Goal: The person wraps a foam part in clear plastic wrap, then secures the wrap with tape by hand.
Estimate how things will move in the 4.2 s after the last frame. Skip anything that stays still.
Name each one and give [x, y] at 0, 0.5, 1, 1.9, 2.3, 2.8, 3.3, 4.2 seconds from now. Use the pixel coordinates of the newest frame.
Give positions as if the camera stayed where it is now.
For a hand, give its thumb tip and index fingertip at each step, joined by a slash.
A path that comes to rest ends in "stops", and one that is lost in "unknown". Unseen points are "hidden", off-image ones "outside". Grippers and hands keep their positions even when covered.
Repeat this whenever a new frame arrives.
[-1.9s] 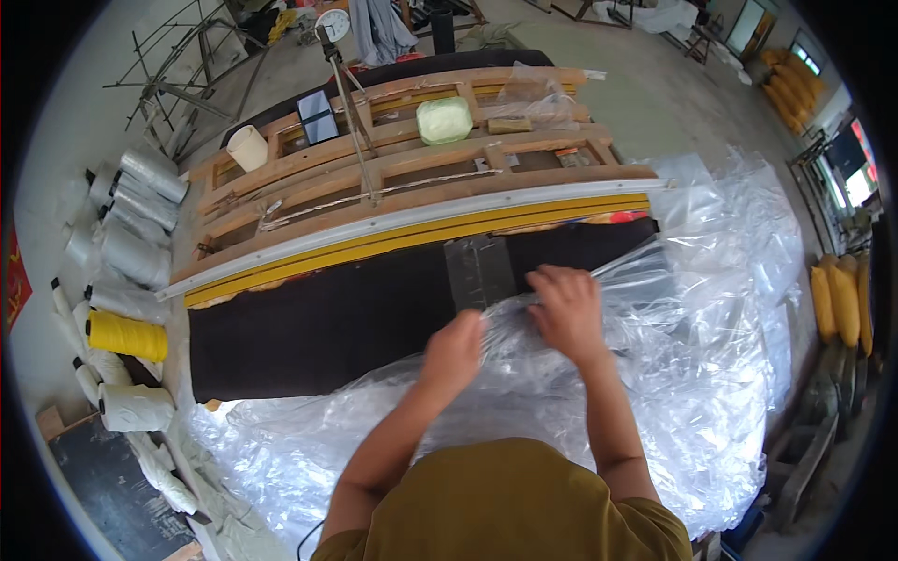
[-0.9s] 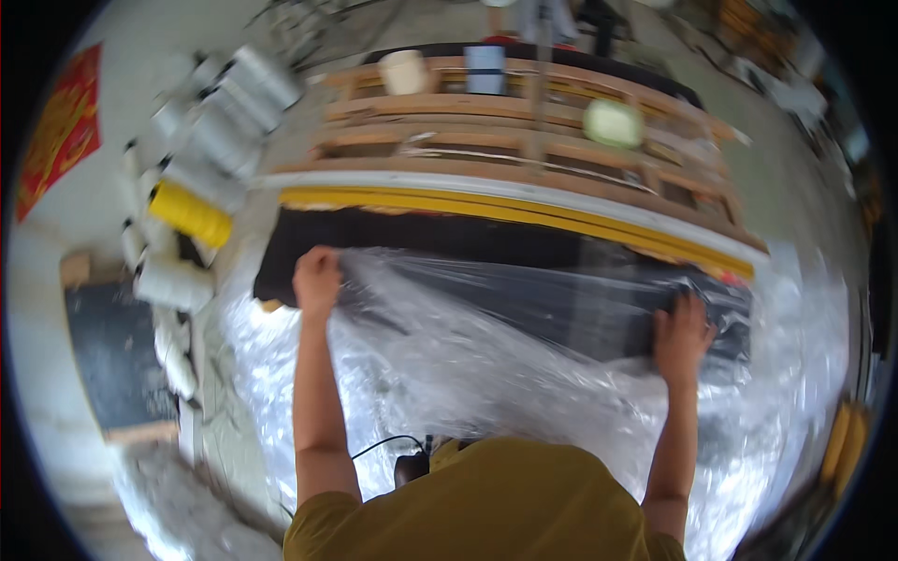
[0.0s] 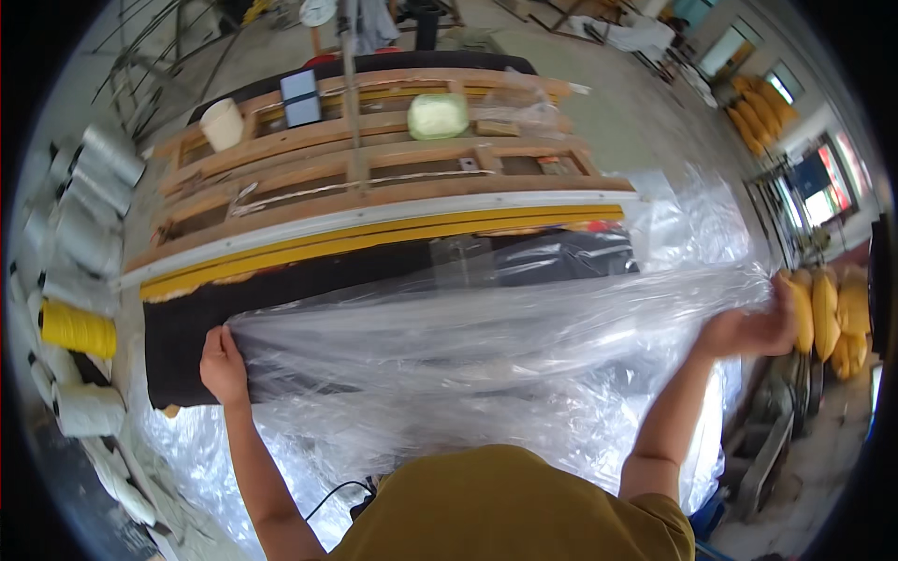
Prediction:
clear plastic sheet: [477, 344] [440, 343] [460, 342] [393, 340] [397, 328] [456, 355] [503, 380] [394, 372]
left hand: [226, 330]/[227, 331] [166, 368]/[165, 371] [170, 359]/[166, 359] [184, 310]/[183, 311] [186, 288]/[178, 288] [227, 307]/[214, 300] [367, 366]/[358, 369] [187, 299]/[197, 299]
right hand: [666, 262]/[686, 247] [603, 356]/[606, 364] [582, 293]/[600, 272] [602, 214]/[604, 217] [615, 210]/[613, 222] [589, 260]/[598, 248] [495, 365]/[500, 322] [530, 294]/[504, 280]

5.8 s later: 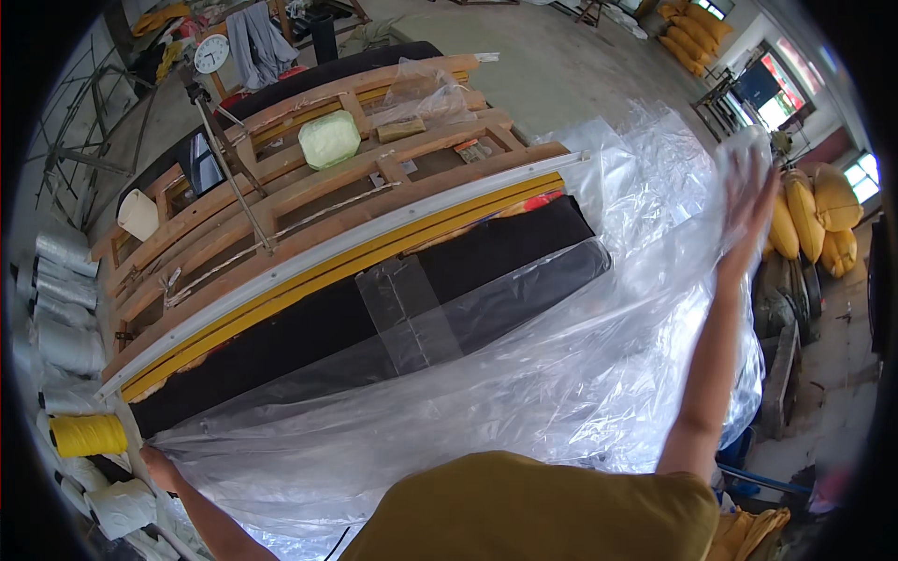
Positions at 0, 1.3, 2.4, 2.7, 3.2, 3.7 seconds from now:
clear plastic sheet: [491, 386] [349, 387] [440, 367] [477, 373] [456, 386] [395, 395]
left hand: [145, 448]/[147, 453] [151, 409]/[150, 409] [246, 411]/[235, 415] [206, 414]/[188, 393] [214, 432]/[218, 434] [191, 431]/[190, 429]
right hand: [731, 207]/[754, 171] [583, 206]/[584, 200] [543, 207]/[549, 188] [441, 303]/[442, 279] [499, 333]/[499, 302] [546, 302]/[552, 280]

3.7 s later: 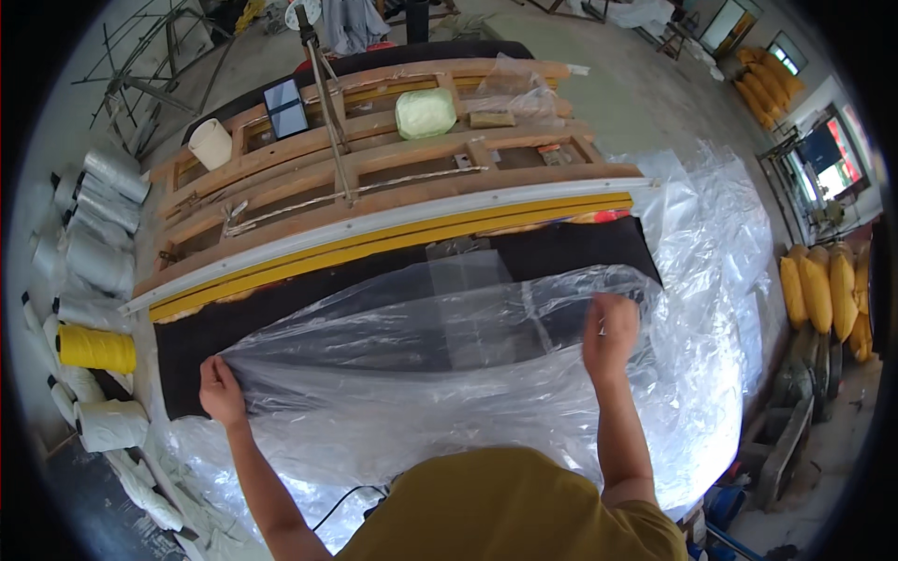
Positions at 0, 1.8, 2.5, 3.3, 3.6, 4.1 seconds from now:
clear plastic sheet: [442, 365] [381, 394] [402, 372] [430, 354] [432, 346] [438, 356]
left hand: [217, 362]/[216, 361] [214, 382]/[214, 375] [266, 334]/[262, 325] [277, 269]/[263, 272] [278, 276]/[252, 280] [239, 351]/[237, 348]
right hand: [598, 308]/[608, 288] [543, 208]/[547, 204] [574, 233]/[577, 232] [562, 202]/[570, 206] [588, 205]/[592, 218] [552, 254]/[557, 255]

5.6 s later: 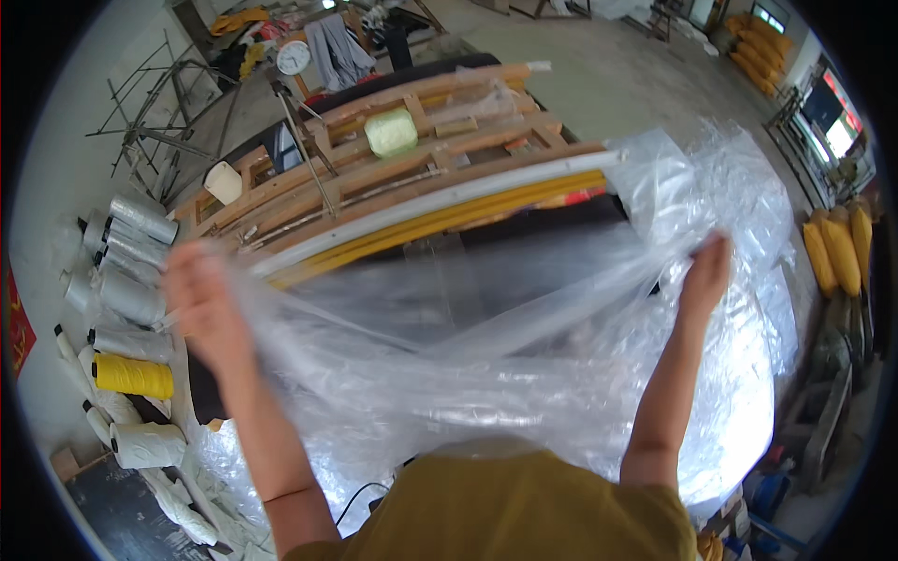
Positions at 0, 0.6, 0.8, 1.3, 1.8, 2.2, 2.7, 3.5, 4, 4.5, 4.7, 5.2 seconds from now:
clear plastic sheet: [463, 351] [419, 362] [372, 359] [357, 357] [473, 334] [472, 337] [479, 339] [466, 326] [457, 367] [403, 378] [383, 350] [389, 334]
left hand: [227, 263]/[235, 248] [200, 376]/[195, 373] [196, 317]/[211, 331] [182, 300]/[196, 315] [229, 349]/[233, 359] [230, 349]/[234, 361] [230, 350]/[234, 361] [228, 357]/[231, 362] [220, 441]/[217, 437] [225, 420]/[214, 414] [205, 339]/[207, 340] [207, 319]/[202, 323]
right hand: [702, 245]/[698, 235] [586, 221]/[604, 208] [573, 191]/[562, 178] [386, 358]/[380, 361] [744, 203]/[746, 205] [663, 271]/[662, 273] [649, 326]/[660, 318] [654, 274]/[649, 268] [557, 273]/[569, 243] [628, 204]/[628, 201] [629, 197]/[633, 192] [630, 170]/[637, 173]

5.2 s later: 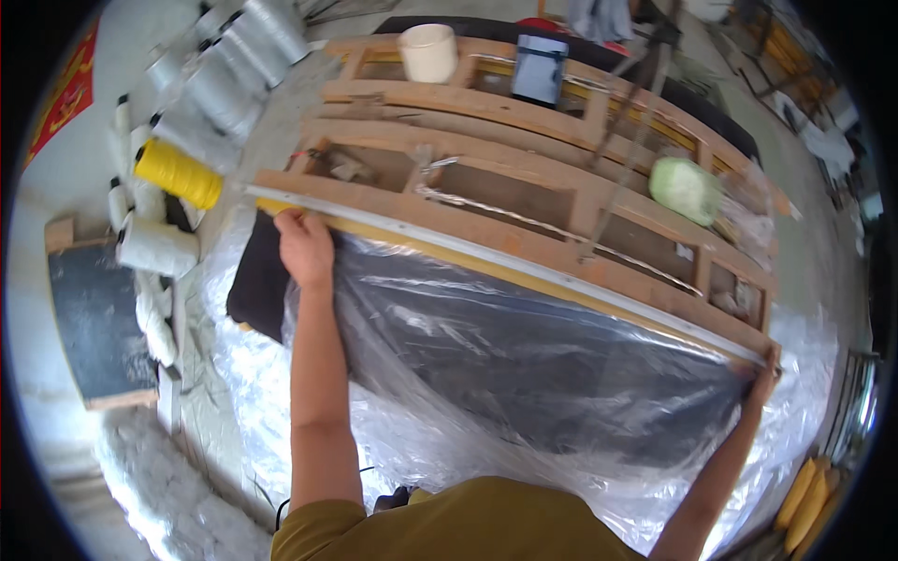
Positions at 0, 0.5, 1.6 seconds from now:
clear plastic sheet: [519, 372] [552, 443] [540, 459]
left hand: [307, 215]/[296, 213] [232, 307]/[225, 305] [479, 481]/[489, 463]
right hand: [774, 352]/[773, 354] [707, 443]/[736, 432] [488, 455]/[488, 441]

